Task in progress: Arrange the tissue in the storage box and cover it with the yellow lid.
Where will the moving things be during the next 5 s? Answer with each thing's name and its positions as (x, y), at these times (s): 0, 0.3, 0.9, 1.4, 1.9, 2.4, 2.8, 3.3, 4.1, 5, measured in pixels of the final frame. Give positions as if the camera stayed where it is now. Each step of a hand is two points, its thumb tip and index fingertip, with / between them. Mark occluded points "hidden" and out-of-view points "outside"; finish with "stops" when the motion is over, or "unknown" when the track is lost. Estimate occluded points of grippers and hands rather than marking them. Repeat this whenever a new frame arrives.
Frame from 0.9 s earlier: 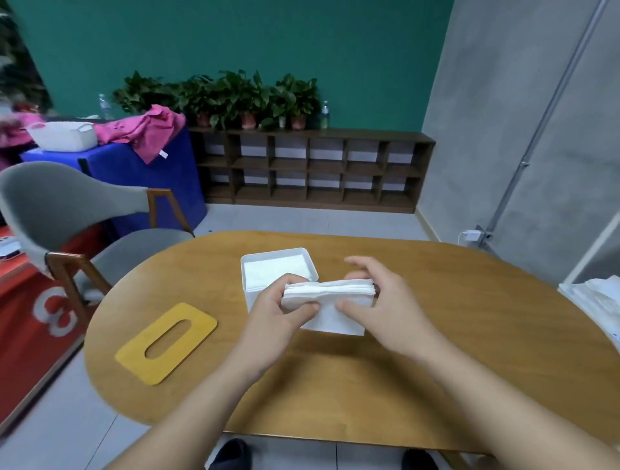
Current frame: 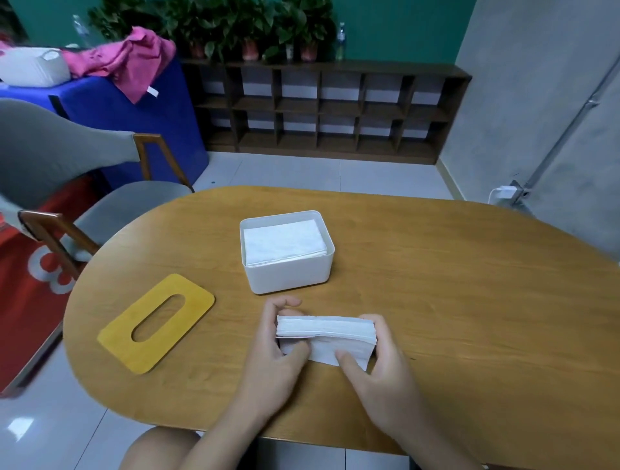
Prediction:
stack of white tissues: (326, 336) (317, 306) (284, 231) (289, 233) (297, 237) (307, 245) (310, 242) (304, 240) stops
yellow slotted lid: (157, 322) (157, 322) (157, 322) (157, 322) (157, 322) (157, 322) (157, 322) (157, 322) (157, 319) (285, 237)
left hand: (302, 346)/(299, 304) (292, 301)/(283, 277) (253, 219)/(247, 200) (291, 228)/(283, 211) (325, 257)/(291, 221) (337, 266)/(304, 227) (337, 255)/(307, 220) (149, 291)/(141, 269) (172, 334)/(121, 300) (286, 271)/(238, 190)
right hand: (340, 351)/(352, 328) (344, 304)/(349, 289) (304, 217)/(322, 205) (292, 245)/(287, 214) (299, 275)/(301, 224) (299, 289)/(311, 228) (304, 284)/(316, 220) (177, 313)/(181, 276) (178, 316)/(203, 276) (329, 235)/(332, 207)

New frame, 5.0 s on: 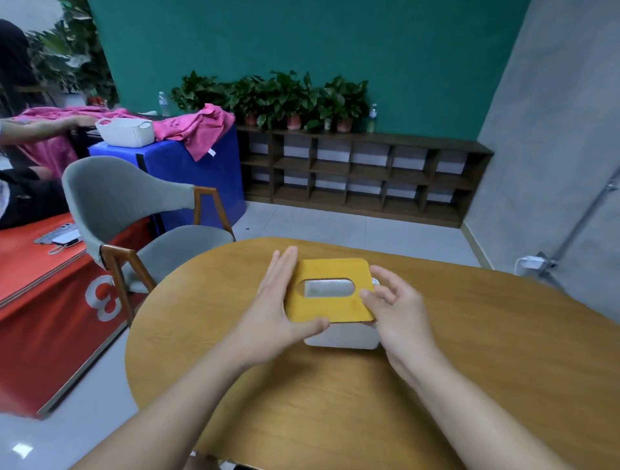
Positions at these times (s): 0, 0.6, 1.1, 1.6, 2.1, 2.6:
stack of white tissues: (329, 289) (329, 289) (329, 289) (329, 289) (348, 290) (397, 275)
yellow slotted lid: (329, 290) (348, 292) (346, 296) (344, 295) (345, 294) (394, 278)
white storage box: (341, 328) (341, 328) (341, 328) (341, 328) (351, 310) (398, 293)
left hand: (328, 318)/(295, 247) (318, 287)/(304, 274) (316, 291)/(302, 274) (312, 295)/(300, 276) (312, 294)/(303, 274) (360, 275)/(360, 261)
right hand: (365, 291)/(368, 267) (382, 289)/(387, 272) (371, 294)/(383, 281) (369, 294)/(377, 286) (371, 292)/(368, 291) (418, 277)/(418, 278)

